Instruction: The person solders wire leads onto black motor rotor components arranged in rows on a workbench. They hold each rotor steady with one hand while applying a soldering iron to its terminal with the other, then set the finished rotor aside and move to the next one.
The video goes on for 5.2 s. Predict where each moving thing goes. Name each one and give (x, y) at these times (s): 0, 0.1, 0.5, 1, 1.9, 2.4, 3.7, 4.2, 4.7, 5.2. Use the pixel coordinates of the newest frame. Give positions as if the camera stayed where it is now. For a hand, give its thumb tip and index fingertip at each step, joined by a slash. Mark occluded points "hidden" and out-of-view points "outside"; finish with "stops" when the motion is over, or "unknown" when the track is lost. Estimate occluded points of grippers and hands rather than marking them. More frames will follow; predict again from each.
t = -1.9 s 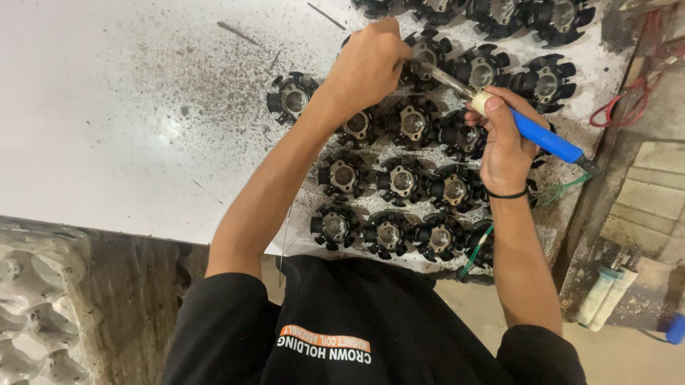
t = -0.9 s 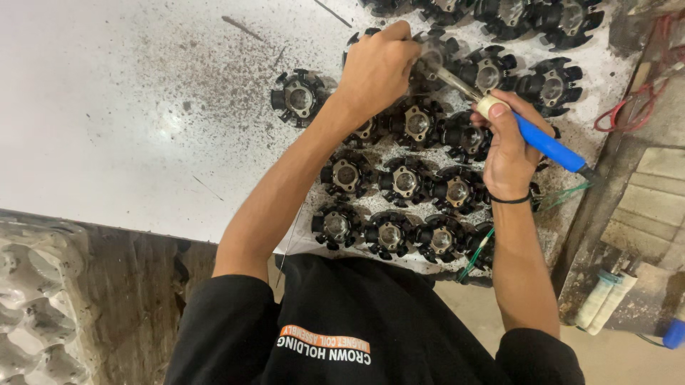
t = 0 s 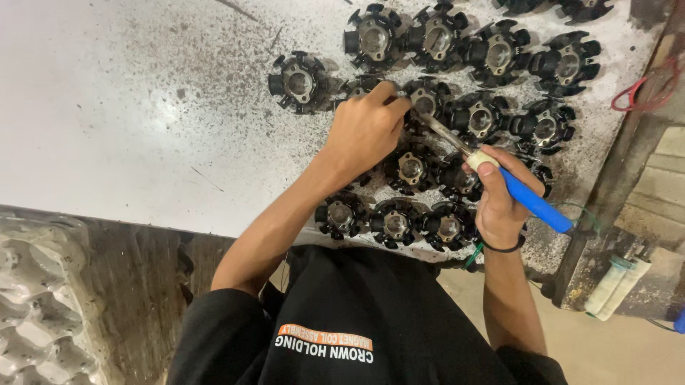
blue-handled soldering iron: (499, 174) (500, 174) (498, 176) (503, 175) (491, 250) (493, 231) (520, 239) (461, 308) (470, 295) (469, 302)
thin solder wire: (286, 267) (286, 271) (405, 100) (406, 101) (402, 177) (400, 172) hidden (383, 233) stops
left hand: (398, 115)/(404, 106) (399, 117)/(404, 108) (399, 118)/(408, 112) (393, 117)/(408, 107) (383, 183)/(397, 170) (387, 191)/(395, 179) (392, 185)/(396, 177) (366, 245)/(379, 232) (372, 250)/(380, 234) (366, 250)/(381, 232)
right hand: (488, 165)/(487, 148) (487, 164)/(486, 147) (484, 168)/(484, 151) (491, 168)/(493, 154) (475, 241)/(478, 225) (482, 222)/(478, 209) (511, 232)/(509, 217) (447, 297)/(450, 281) (458, 285)/(451, 271) (454, 291)/(452, 275)

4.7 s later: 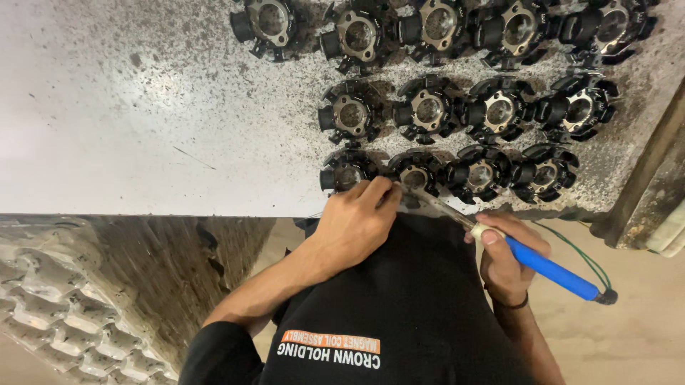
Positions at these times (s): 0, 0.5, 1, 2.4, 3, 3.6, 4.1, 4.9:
blue-handled soldering iron: (504, 244) (504, 252) (502, 248) (534, 271) (544, 264) (554, 266) (613, 241) (575, 196)
thin solder wire: (399, 185) (398, 184) (396, 184) (452, 183) (337, 220) (450, 179) (456, 157) (467, 118)
left hand: (388, 208)/(395, 189) (382, 208)/(396, 187) (380, 209)/(393, 188) (427, 199)/(446, 181) (432, 200)/(450, 184) (427, 199)/(446, 184) (462, 177)/(473, 161) (451, 142)/(466, 121)
right hand: (489, 235)/(481, 220) (485, 243)/(482, 224) (483, 240)/(481, 223) (515, 251)/(513, 238) (524, 249)/(517, 236) (541, 249)/(534, 237) (595, 225)/(593, 210) (552, 178)/(542, 168)

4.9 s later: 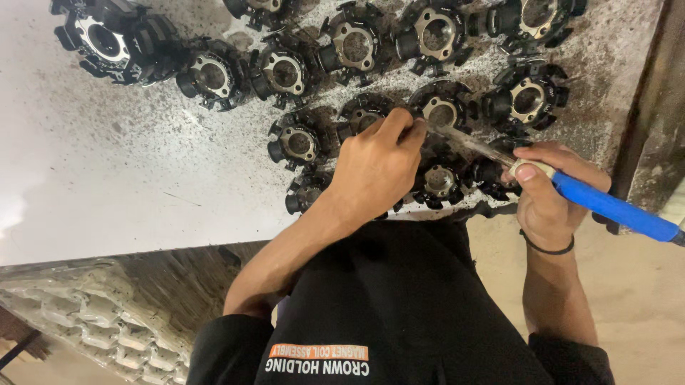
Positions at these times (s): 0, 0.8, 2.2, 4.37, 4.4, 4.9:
blue-handled soldering iron: (554, 183) (556, 186) (563, 90) outside outside outside
thin solder wire: (422, 121) (424, 119) (419, 34) hidden hidden hidden
left hand: (411, 147)/(421, 125) (411, 140)/(421, 124) (405, 61)/(415, 41) outside outside outside
right hand: (525, 167)/(519, 157) (528, 172)/(525, 160) (544, 84)/(544, 68) outside outside outside

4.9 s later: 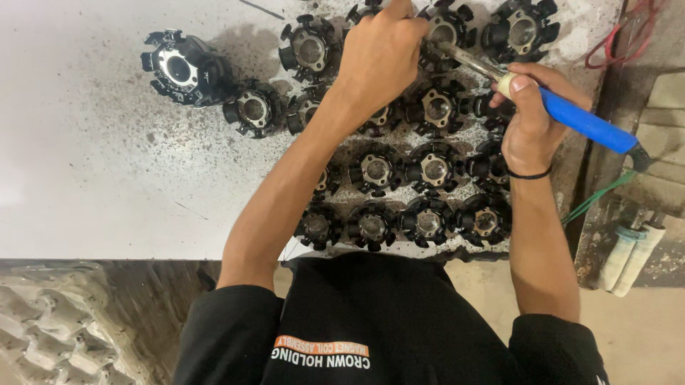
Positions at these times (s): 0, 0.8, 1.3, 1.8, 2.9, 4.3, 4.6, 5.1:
blue-handled soldering iron: (537, 98) (542, 97) (571, 91) (542, 12) (546, 1) (584, 32) (581, 37) (577, 42)
thin solder wire: hidden hidden hidden hidden (297, 230) (301, 172) (300, 185) (304, 194)
left hand: (413, 39)/(417, 35) (415, 41)/(419, 42) (424, 32)/(429, 17) unknown
right hand: (523, 81)/(515, 70) (526, 80)/(521, 68) (552, 68)/(554, 55) outside outside outside (580, 4)/outside (574, 7)/outside

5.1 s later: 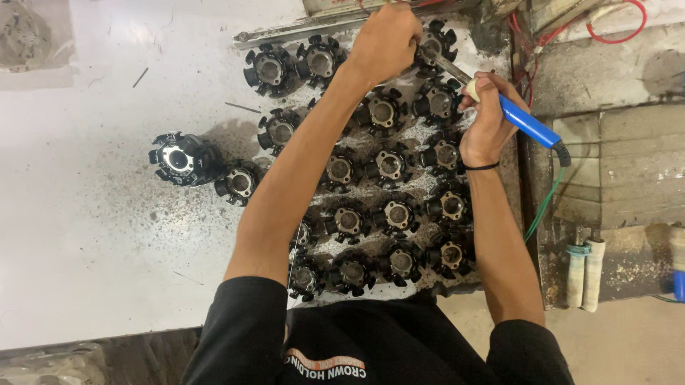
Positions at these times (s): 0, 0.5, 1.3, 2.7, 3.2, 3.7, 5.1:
blue-handled soldering iron: (496, 104) (495, 103) (534, 113) (502, 161) (504, 161) (516, 213) (509, 216)
thin solder wire: (294, 252) (297, 256) (296, 245) (428, 99) (430, 97) (279, 299) (437, 147)
left hand: (410, 39)/(414, 38) (410, 37)/(420, 36) (412, 31)/(413, 29) (418, 95)/(426, 95) (419, 98)/(423, 96) (427, 155)/(430, 141) (425, 152)/(427, 151)
right hand: (485, 81)/(478, 76) (487, 80)/(479, 75) (519, 91)/(514, 81) (495, 141)/(489, 134) (496, 142)/(489, 133) (515, 196)/(511, 183) (505, 198)/(497, 188)

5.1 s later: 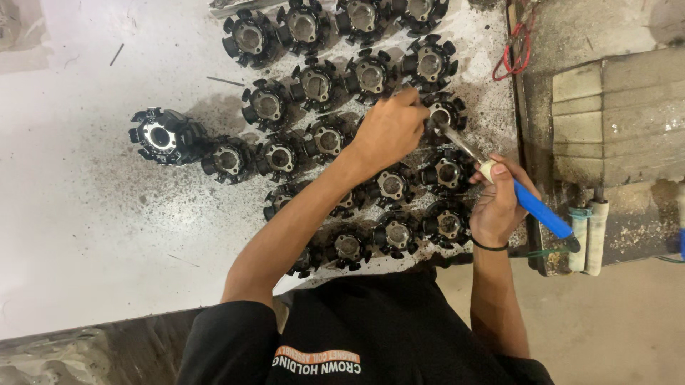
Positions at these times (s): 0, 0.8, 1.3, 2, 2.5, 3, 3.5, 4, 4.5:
blue-handled soldering iron: (506, 184) (503, 183) (525, 235) (511, 243) (512, 245) (508, 247) (532, 298) (525, 299) (533, 290)
thin solder wire: (430, 115) (430, 122) (345, 205) (438, 183) (437, 181) (437, 178) (391, 225) (345, 271) (347, 269)
left hand: (417, 121)/(421, 121) (419, 120)/(419, 119) (426, 184)/(427, 174) (422, 185)/(424, 181) (422, 186)/(432, 177) (423, 186)/(430, 176) (418, 231)/(429, 216) (424, 250)/(431, 238) (425, 250)/(431, 237)
right hand: (502, 166)/(494, 156) (498, 166)/(492, 155) (522, 220)/(519, 208) (508, 230)/(502, 218) (509, 236)/(506, 224) (505, 238)/(503, 226) (524, 287)/(521, 273) (513, 293)/(503, 278) (522, 285)/(509, 273)

